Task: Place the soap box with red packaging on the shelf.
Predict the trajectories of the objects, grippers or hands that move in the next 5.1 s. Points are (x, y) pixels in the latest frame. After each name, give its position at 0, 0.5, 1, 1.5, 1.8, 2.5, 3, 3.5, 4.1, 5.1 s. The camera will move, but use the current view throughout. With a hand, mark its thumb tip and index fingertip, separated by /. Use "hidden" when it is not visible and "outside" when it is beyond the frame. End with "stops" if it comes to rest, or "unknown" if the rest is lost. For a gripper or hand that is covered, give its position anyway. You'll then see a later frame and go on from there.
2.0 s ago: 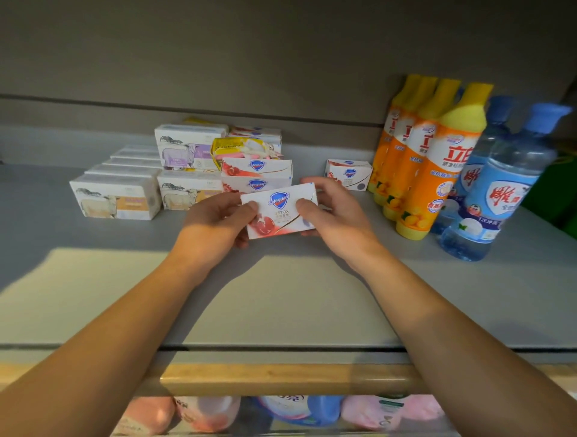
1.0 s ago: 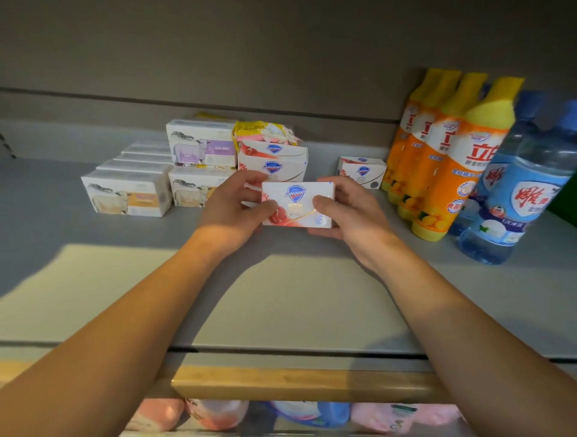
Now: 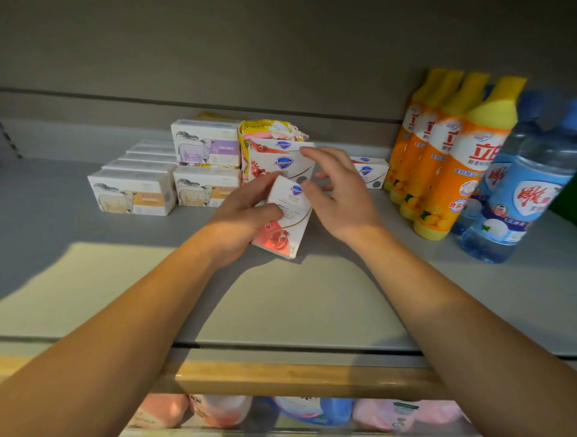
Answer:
white and red pomegranate soap box: (285, 217) (267, 214) (254, 215) (240, 264) (237, 265) (335, 207) (352, 178) (349, 192) (359, 192) (363, 179)
white and red pomegranate soap box: (280, 159) (277, 163) (277, 173) (282, 228) (285, 237) stops
left hand: (279, 217)/(291, 179) (264, 210)/(266, 180) (249, 207)/(252, 185) (237, 251)/(247, 232) (235, 246)/(244, 228) (313, 214)/(326, 204) (323, 171)/(324, 161) (321, 158)/(331, 159) (298, 187)/(291, 172) (288, 203)/(281, 200)
right hand: (305, 180)/(301, 149) (301, 177)/(301, 152) (299, 178)/(305, 154) (295, 231)/(300, 209) (308, 219)/(302, 201) (346, 258)/(333, 230) (373, 176)/(378, 158) (361, 200)/(368, 158) (367, 192)/(372, 163) (349, 194)/(356, 162)

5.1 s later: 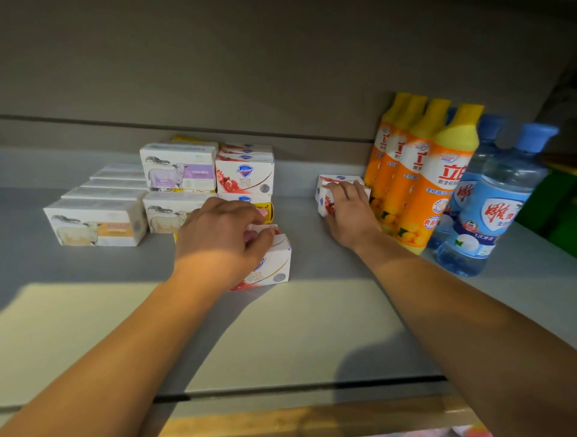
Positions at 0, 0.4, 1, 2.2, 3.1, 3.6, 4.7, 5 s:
white and red pomegranate soap box: (341, 198) (340, 197) (335, 195) (361, 202) stops
white and red pomegranate soap box: (262, 261) (262, 261) (262, 261) (279, 224) (260, 181) (284, 211) (289, 227) (298, 235)
left hand: (267, 229)/(260, 225) (266, 228)/(259, 221) (265, 223)/(261, 212) (262, 213)/(257, 195) (264, 202)/(263, 180) (265, 212)/(264, 195) (280, 244)/(277, 182) (290, 238)/(277, 199)
right hand: (328, 213)/(333, 181) (336, 206)/(337, 179) (333, 207)/(336, 174) (292, 208)/(294, 195) (289, 220)/(281, 187) (296, 207)/(298, 190) (305, 209)/(308, 173) (300, 236)/(308, 204)

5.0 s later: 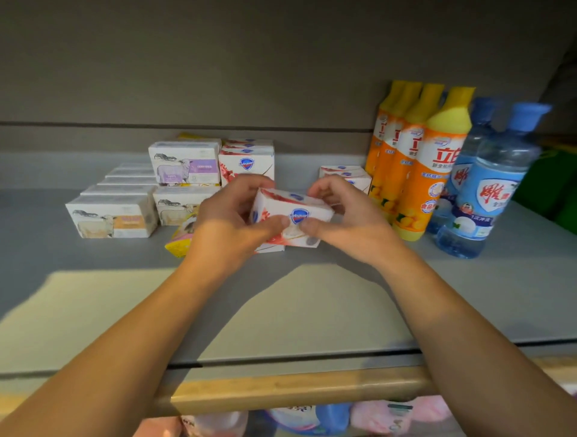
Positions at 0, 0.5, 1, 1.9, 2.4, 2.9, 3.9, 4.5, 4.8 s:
white and red pomegranate soap box: (291, 218) (340, 216) (340, 215) (345, 192) (353, 195) stops
yellow and pink soap packet: (182, 240) (182, 240) (182, 240) (182, 240) (192, 234) (169, 211) (268, 241) (512, 260) (565, 267)
left hand: (285, 223)/(272, 187) (276, 221)/(270, 201) (273, 229)/(262, 215) (264, 223)/(261, 209) (203, 262)/(199, 221) (165, 204)/(173, 201) (265, 259)/(258, 217) (459, 285)/(448, 258) (482, 306)/(459, 277)
right hand: (297, 221)/(304, 191) (350, 216)/(348, 189) (338, 220)/(334, 193) (335, 200)/(342, 172) (265, 226)/(262, 212) (263, 218)/(262, 202) (276, 218)/(275, 209) (539, 271)/(551, 238) outside

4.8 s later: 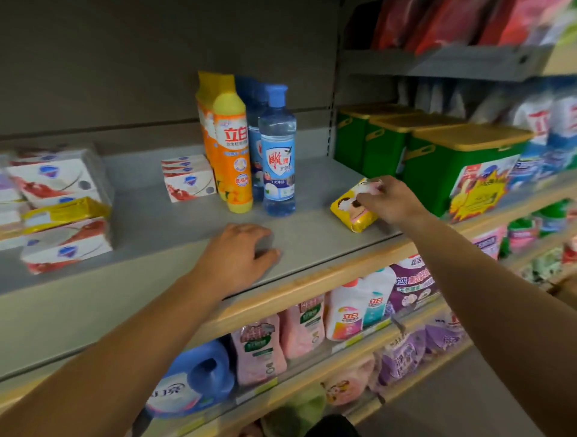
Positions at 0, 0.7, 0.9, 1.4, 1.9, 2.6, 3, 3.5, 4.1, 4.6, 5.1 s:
white and red pomegranate soap box: (68, 246) (68, 246) (68, 246) (62, 243) (64, 244) (39, 213) (18, 212) (34, 218) (88, 230) (147, 218) (174, 191)
left hand: (279, 251)/(270, 232) (277, 252)/(268, 236) (241, 245)/(240, 228) (28, 237)/(28, 242) (47, 257)/(26, 238) (16, 242)/outside outside/(6, 220) (16, 231)/(23, 222) (59, 244)/(55, 230) (79, 263)/(72, 229) (76, 260)/(70, 226)
right hand: (358, 197)/(368, 189) (349, 209)/(352, 191) (284, 223)/(286, 204) (79, 230)/(99, 223) (82, 254)/(89, 221) (73, 193)/(74, 194) (51, 197)/(54, 193) (66, 214)/(72, 196) (103, 228)/(91, 206) (164, 231)/(151, 202) (189, 194)/(176, 171)

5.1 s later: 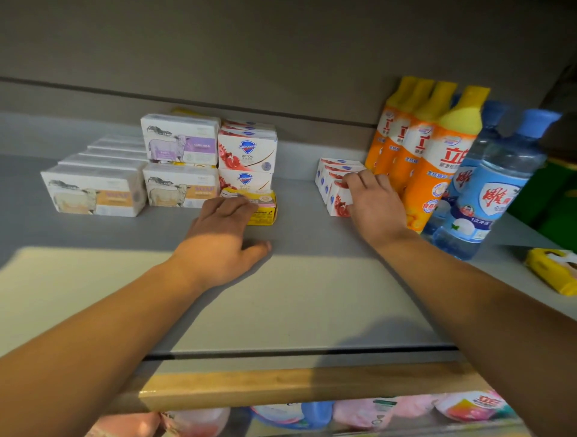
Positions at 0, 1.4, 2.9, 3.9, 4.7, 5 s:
yellow and pink soap packet: (253, 207) (258, 217) (267, 190) (320, 222) outside outside
left hand: (267, 244)/(255, 205) (252, 245)/(253, 211) (235, 189)/(247, 201) (289, 223)/(287, 224) (499, 330)/(481, 294) (507, 340)/(472, 299)
right hand: (353, 203)/(348, 175) (270, 207)/(265, 210) (283, 185)/(279, 183) (322, 211)/(333, 177) outside outside

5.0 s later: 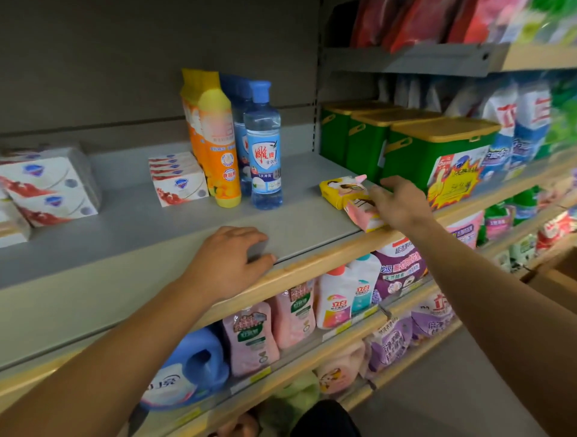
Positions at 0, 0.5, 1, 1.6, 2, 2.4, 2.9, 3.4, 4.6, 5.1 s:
yellow and pink soap packet: (366, 212) (357, 207) (354, 203) hidden hidden hidden hidden hidden hidden hidden
white and red pomegranate soap box: (37, 175) (37, 175) (37, 175) (37, 175) (30, 168) (38, 226) (32, 217) (37, 223) (28, 219) (34, 214)
left hand: (274, 256)/(267, 236) (272, 256)/(266, 235) (194, 241)/(197, 225) outside outside (2, 231)/(3, 217) outside/(1, 219) outside/(1, 220) outside outside
right hand: (368, 186)/(380, 184) (345, 211)/(358, 194) (241, 223)/(245, 197) (50, 184)/(57, 149) (56, 181)/(52, 148) (58, 224)/(52, 202) (49, 209)/(49, 202) (50, 210)/(49, 204) (40, 223)/(38, 205) (48, 201)/(50, 194)

